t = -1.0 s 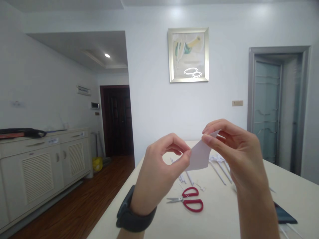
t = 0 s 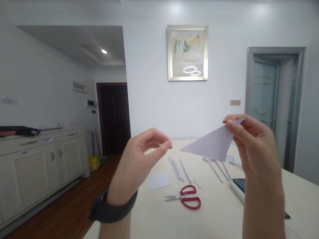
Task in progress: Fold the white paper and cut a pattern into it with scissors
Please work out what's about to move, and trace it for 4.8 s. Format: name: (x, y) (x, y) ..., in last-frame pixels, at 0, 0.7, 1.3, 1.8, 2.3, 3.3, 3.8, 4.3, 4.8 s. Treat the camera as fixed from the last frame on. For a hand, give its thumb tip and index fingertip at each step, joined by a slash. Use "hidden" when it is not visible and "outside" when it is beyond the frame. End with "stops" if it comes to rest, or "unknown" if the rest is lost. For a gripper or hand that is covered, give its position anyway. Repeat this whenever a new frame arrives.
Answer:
folded white paper triangle: (214, 144) (170, 138) (166, 141) (167, 139) (164, 136) stops
red-handled scissors: (184, 197) (184, 197) (184, 197) (183, 176) (183, 163) (186, 119) (174, 122) (174, 121) (189, 124)
left hand: (171, 142)/(170, 148) (172, 139)/(169, 138) (167, 133)/(165, 129) (170, 134)/(169, 132) (176, 141)/(170, 129) (174, 139)/(173, 133) (172, 137)/(170, 130) (173, 135)/(169, 130) (174, 137)/(174, 133)
right hand: (225, 122)/(227, 126) (190, 138)/(189, 142) unknown

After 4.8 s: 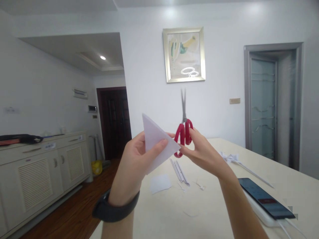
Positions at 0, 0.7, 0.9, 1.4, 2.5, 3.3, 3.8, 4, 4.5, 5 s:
folded white paper triangle: (157, 142) (164, 144) (167, 144) (175, 132) (155, 127) (143, 125) (154, 131) (147, 132) (130, 134) (133, 135)
red-handled scissors: (184, 126) (208, 128) (203, 130) (216, 126) (194, 130) (183, 136) (190, 135) (189, 137) (173, 155) (178, 159)
left hand: (167, 141)/(169, 136) (173, 144)/(167, 133) (177, 145)/(170, 131) (172, 168)/(176, 131) (166, 140)/(164, 156) (160, 137)/(160, 152) (173, 144)/(174, 158) (168, 141)/(169, 157) (159, 136)/(161, 154) (160, 140)/(160, 167)
right hand: (179, 145)/(182, 143) (189, 138)/(191, 141) (180, 145)/(182, 150) (186, 135)/(192, 142) (182, 132)/(182, 141) (170, 140)/(177, 152) (172, 144)/(178, 151) (172, 145)/(179, 154) (168, 166)/(160, 171) (172, 167)/(169, 175)

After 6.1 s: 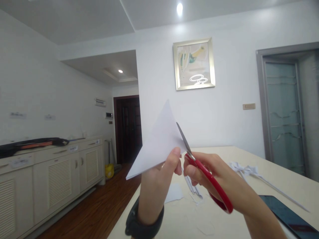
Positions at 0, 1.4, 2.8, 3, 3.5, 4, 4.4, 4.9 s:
red-handled scissors: (196, 164) (200, 167) (200, 170) (200, 169) stops
left hand: (175, 150)/(173, 175) (173, 148)/(174, 171) (176, 149)/(176, 161) unknown
right hand: (181, 165)/(186, 178) (187, 171)/(190, 185) (194, 172)/(199, 191) (193, 172)/(197, 189) (191, 172)/(186, 186) (194, 170)/(205, 189) (191, 173)/(197, 191) (196, 172)/(192, 190)

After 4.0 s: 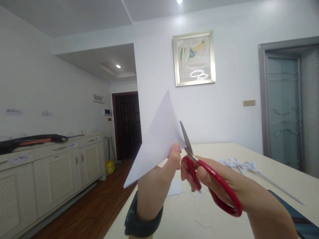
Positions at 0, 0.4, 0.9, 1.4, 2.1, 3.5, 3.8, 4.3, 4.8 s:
folded white paper triangle: (161, 139) (160, 140) (162, 141) (162, 141) (167, 142) (182, 156) (181, 158) (178, 158) (177, 158)
red-handled scissors: (199, 165) (199, 165) (199, 164) (199, 163) (200, 162) (217, 170) (215, 175) (211, 173) (211, 173)
right hand: (193, 167)/(205, 186) (190, 170)/(196, 188) (195, 169)/(190, 187) (192, 168)/(188, 184) (193, 170)/(193, 180) (204, 177)/(209, 183) (205, 187)/(214, 190) (202, 184)/(210, 192) (206, 178)/(208, 192)

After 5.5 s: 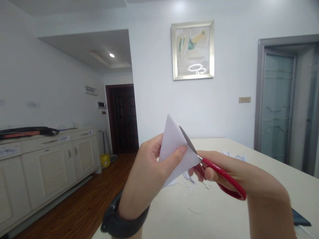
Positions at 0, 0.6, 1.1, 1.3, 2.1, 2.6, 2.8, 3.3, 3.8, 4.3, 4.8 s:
folded white paper triangle: (175, 151) (176, 151) (176, 152) (176, 151) (177, 152) (178, 155) stops
red-handled scissors: (206, 163) (205, 162) (204, 161) (204, 161) (204, 160) (204, 161) (204, 160) (203, 160) (202, 159) stops
left hand: (186, 146)/(185, 148) (186, 147)/(186, 148) (186, 143)/(185, 146) (186, 143)/(185, 147) (188, 144)/(185, 149) (183, 140)/(184, 137) (184, 140)/(183, 143) (184, 141)/(183, 143) (184, 140)/(183, 143) (184, 141)/(181, 147) (183, 140)/(181, 147)

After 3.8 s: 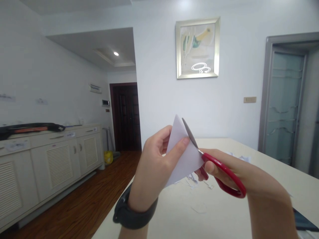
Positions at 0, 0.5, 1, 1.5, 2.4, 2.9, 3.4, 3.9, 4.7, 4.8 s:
folded white paper triangle: (182, 155) (184, 155) (183, 155) (181, 156) (181, 163) (183, 166) (183, 168) (184, 170) stops
left hand: (188, 138)/(187, 142) (189, 140)/(185, 146) (187, 138)/(185, 145) (185, 137)/(185, 147) (185, 137)/(184, 152) (186, 139)/(186, 154) (186, 139)/(187, 155) (188, 141)/(188, 158) stops
right hand: (204, 162)/(205, 178) (203, 162)/(202, 176) (203, 162)/(201, 178) (201, 162)/(202, 178) (199, 163)/(198, 178) (199, 162)/(204, 177) (201, 161)/(200, 176) stops

